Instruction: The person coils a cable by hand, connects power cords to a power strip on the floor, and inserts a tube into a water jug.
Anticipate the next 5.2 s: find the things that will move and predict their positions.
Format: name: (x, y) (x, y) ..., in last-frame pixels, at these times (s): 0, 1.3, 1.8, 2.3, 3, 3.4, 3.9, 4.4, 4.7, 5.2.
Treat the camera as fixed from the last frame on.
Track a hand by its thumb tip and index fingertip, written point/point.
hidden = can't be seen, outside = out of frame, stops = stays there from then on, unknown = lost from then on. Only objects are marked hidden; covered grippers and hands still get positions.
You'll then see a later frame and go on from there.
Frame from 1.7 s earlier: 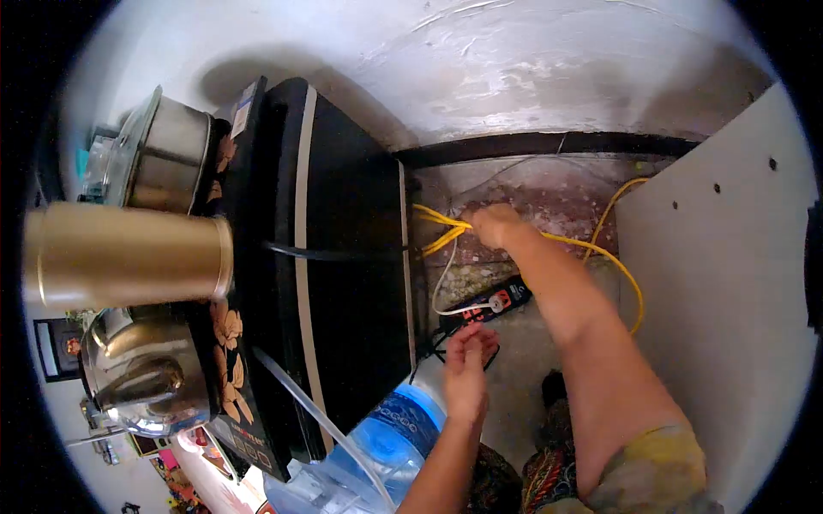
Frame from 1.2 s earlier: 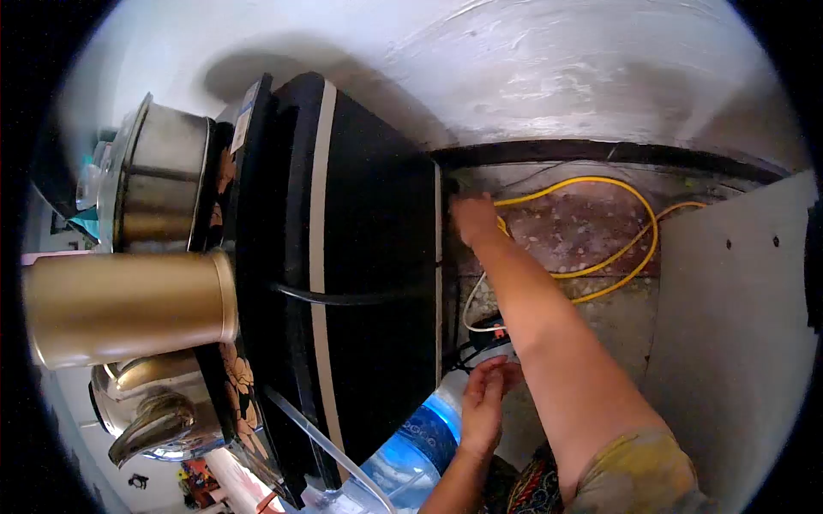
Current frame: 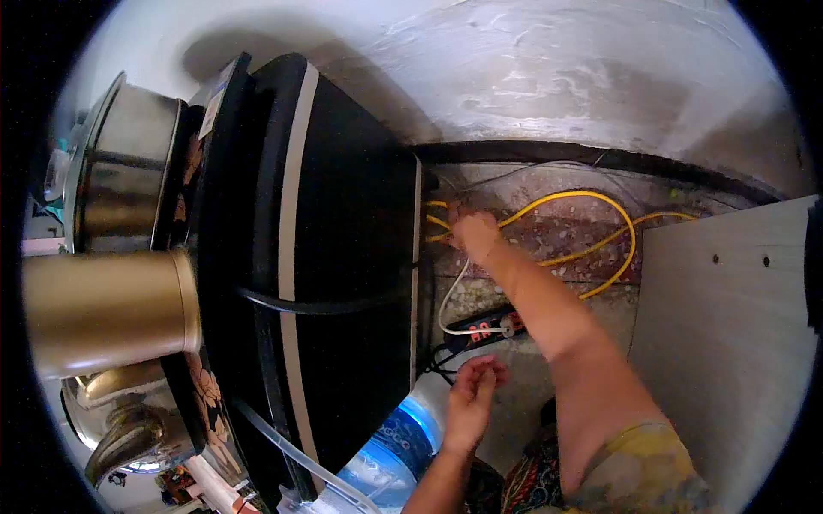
yellow power cable: (512, 220) (490, 195) (509, 179) (493, 171) (484, 181) (497, 244) (512, 251) stops
black power strip with red sockets: (489, 328) (489, 328) (489, 328) (489, 328) (489, 328) (489, 328) (489, 328) (489, 328) (489, 328) (505, 384)
left hand: (490, 372)/(491, 359) (487, 374)/(491, 367) (487, 378)/(492, 370) (487, 376)/(491, 369) (498, 376)/(501, 368) (496, 375)/(499, 367) (491, 383)/(493, 378) (487, 379)/(488, 378) (489, 374)/(485, 366) (481, 355)/(461, 335)
right hand: (452, 240)/(455, 206) (505, 192)/(500, 185) (445, 212)/(448, 202) (507, 192)/(503, 177) (502, 193)/(502, 190) (432, 240)/(428, 227) (501, 231)/(493, 225) (560, 324)/(557, 315) (552, 372)/(549, 361) (552, 370)/(549, 358)

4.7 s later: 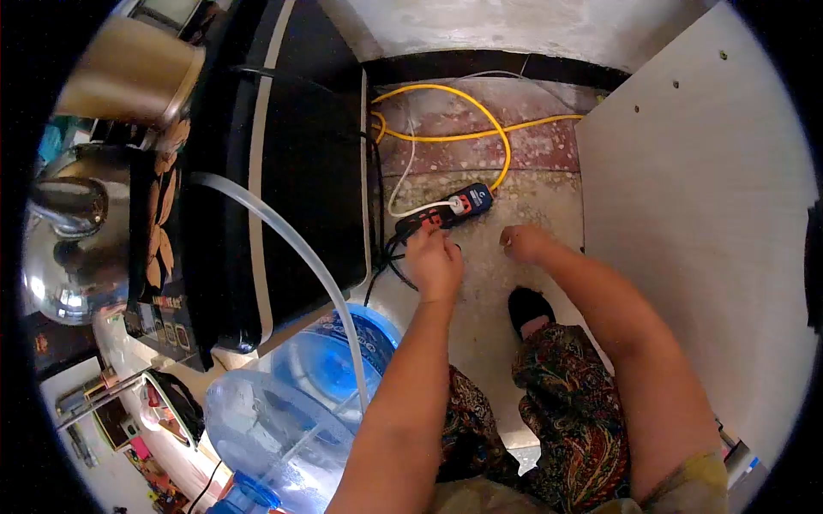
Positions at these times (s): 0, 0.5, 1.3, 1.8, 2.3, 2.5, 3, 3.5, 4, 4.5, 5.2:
yellow power cable: (457, 137) (457, 137) (457, 137) (457, 137) (468, 111) (460, 105) (428, 138) (429, 129) (408, 123) (432, 136) (432, 136)
black power strip with red sockets: (446, 212) (448, 211) (441, 222) (432, 226) (436, 225) (436, 226) (437, 231) (437, 228) (437, 214) (436, 216) (430, 205)
black power cord: (393, 261) (393, 261) (393, 261) (393, 261) (393, 261) (393, 261) (393, 261) (393, 261) (393, 261) (393, 261) (473, 292)
left hand: (445, 242)/(440, 234) (435, 238)/(413, 220) (451, 265)/(432, 256) unknown
right hand: (511, 252)/(506, 244) (510, 248)/(505, 240) (461, 221)/(454, 211) (450, 218)/(444, 204) (469, 105)/(472, 83) (456, 101)/(456, 81) (413, 170)/(402, 168) (446, 141)/(437, 133) (408, 123)/(404, 118) (474, 239)/(473, 233) (429, 261)/(429, 261)

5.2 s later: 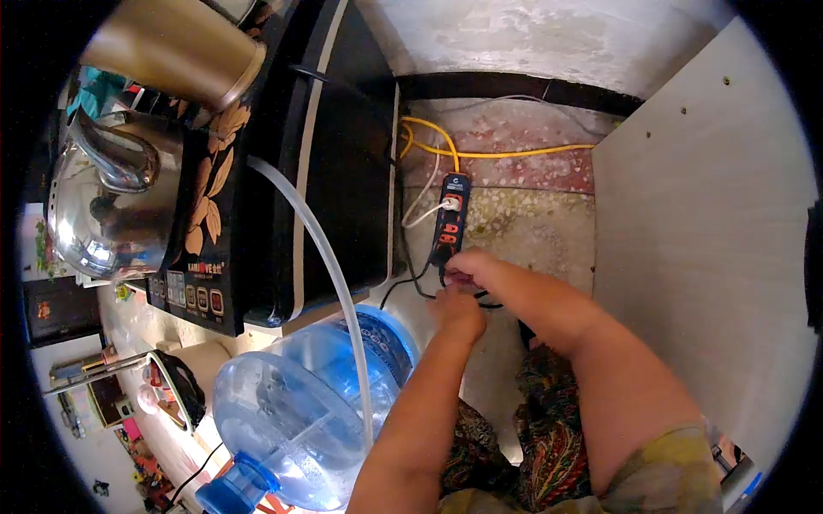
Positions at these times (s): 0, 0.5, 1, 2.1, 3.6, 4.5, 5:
yellow power cable: (457, 154) (457, 154) (486, 120) (446, 97) stops
black power strip with red sockets: (450, 218) (450, 218) (450, 218) (445, 212) (444, 206) (445, 197) (445, 196)
black power cord: (486, 301) (499, 290) (501, 277) stops
white power cord: (423, 193) (423, 193) (423, 193) (423, 193) (422, 180) (426, 167) (433, 162)
left hand: (474, 314)/(464, 300) (471, 302)/(462, 293) (470, 281)/(467, 271) (485, 228)/(472, 216) (477, 239)/(465, 223) (474, 232)/(461, 220) unknown
right hand: (446, 270)/(446, 270) (503, 183)/(501, 176) (492, 140)/(492, 140) (454, 159)/(448, 155) (433, 150)/(440, 146) (443, 139)/(445, 135) (451, 117)/(455, 118)

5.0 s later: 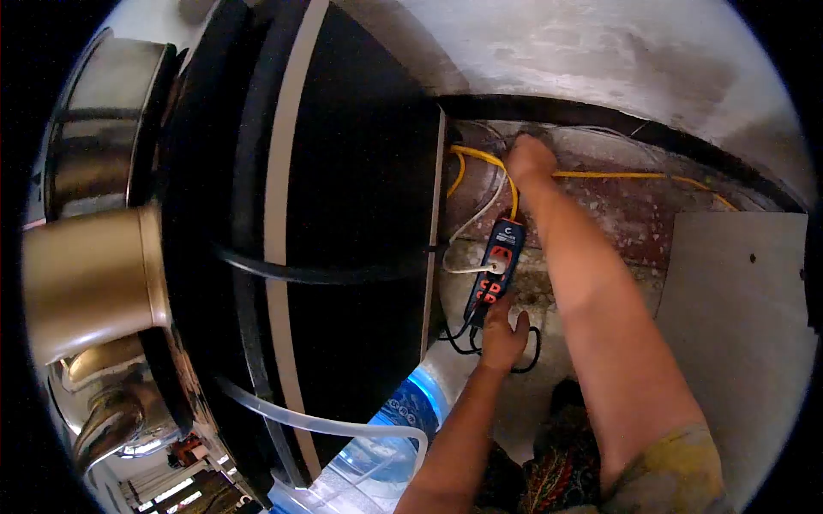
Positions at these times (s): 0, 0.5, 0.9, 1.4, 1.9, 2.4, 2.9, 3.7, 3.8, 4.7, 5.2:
black power strip with red sockets: (496, 270) (496, 270) (493, 275) (482, 332) stops
black power cord: (536, 348) (536, 348) (536, 348) (531, 334) (499, 359) (499, 348) (500, 359) (509, 350) (508, 351) (496, 337) (519, 320)
right hand: (512, 153)/(518, 152) (492, 146)/(494, 137) (502, 189)/(498, 180) (474, 292)/(472, 281) (491, 372)/(488, 360) (505, 375)/(501, 363) (506, 402)/(500, 379) (522, 397)/(516, 404) (518, 390)/(512, 406) (513, 318)/(494, 339) (520, 317)/(525, 308)

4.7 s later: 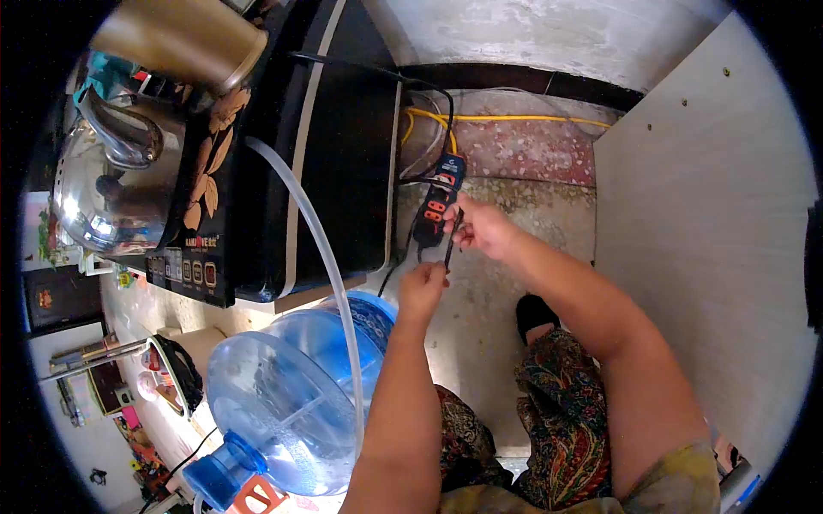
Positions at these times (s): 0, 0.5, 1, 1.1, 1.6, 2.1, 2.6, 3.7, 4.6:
black power cord: (451, 242) (471, 236) (466, 239) (471, 239) (466, 244) (444, 240) (461, 233) (461, 251) (483, 244)
left hand: (440, 268)/(446, 271) (465, 277)/(456, 277) (466, 273)/(455, 274) (466, 276)/(456, 276) (472, 276)/(465, 276) (455, 258)/(450, 266) (461, 258)/(451, 246) (433, 271)/(424, 262) (417, 259)/(416, 258)
right hand: (461, 195)/(448, 219) (469, 211)/(473, 210) (446, 207)/(456, 206) (449, 205)/(460, 207) (437, 210)/(449, 218) (421, 211)/(431, 216) (446, 213)/(446, 199) (453, 233)/(448, 207) (476, 213)/(473, 200)

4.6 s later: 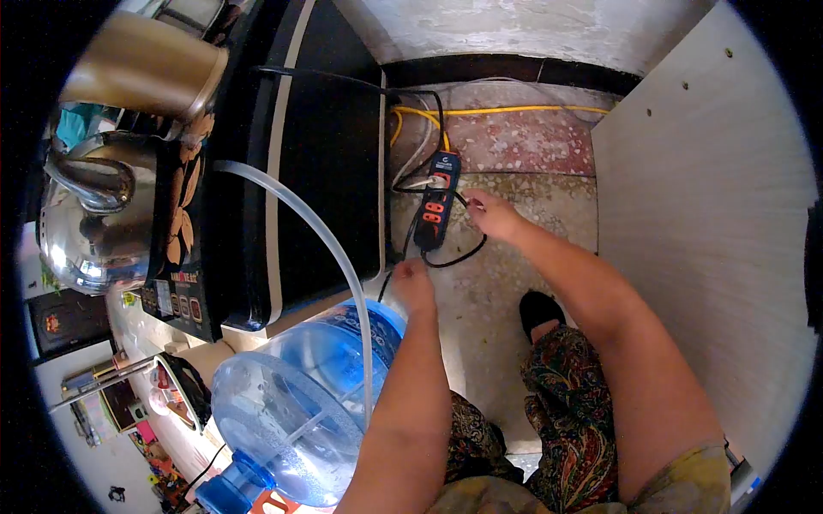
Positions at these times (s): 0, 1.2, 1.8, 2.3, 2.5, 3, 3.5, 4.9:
black power cord: (481, 244) (473, 213) (466, 198) (469, 224) stops
left hand: (415, 262)/(414, 261) (424, 261)/(402, 243) (431, 261)/(401, 247) (448, 278)/(422, 265) (470, 300)/(462, 290) (517, 439)/(522, 442) outside (311, 501)/(261, 487)
right hand: (472, 213)/(469, 198) (453, 169)/(456, 156) (460, 214)/(464, 185) (453, 200)/(451, 175) (476, 209)/(478, 187) (531, 363)/(533, 377) outside (469, 493)/(472, 490)

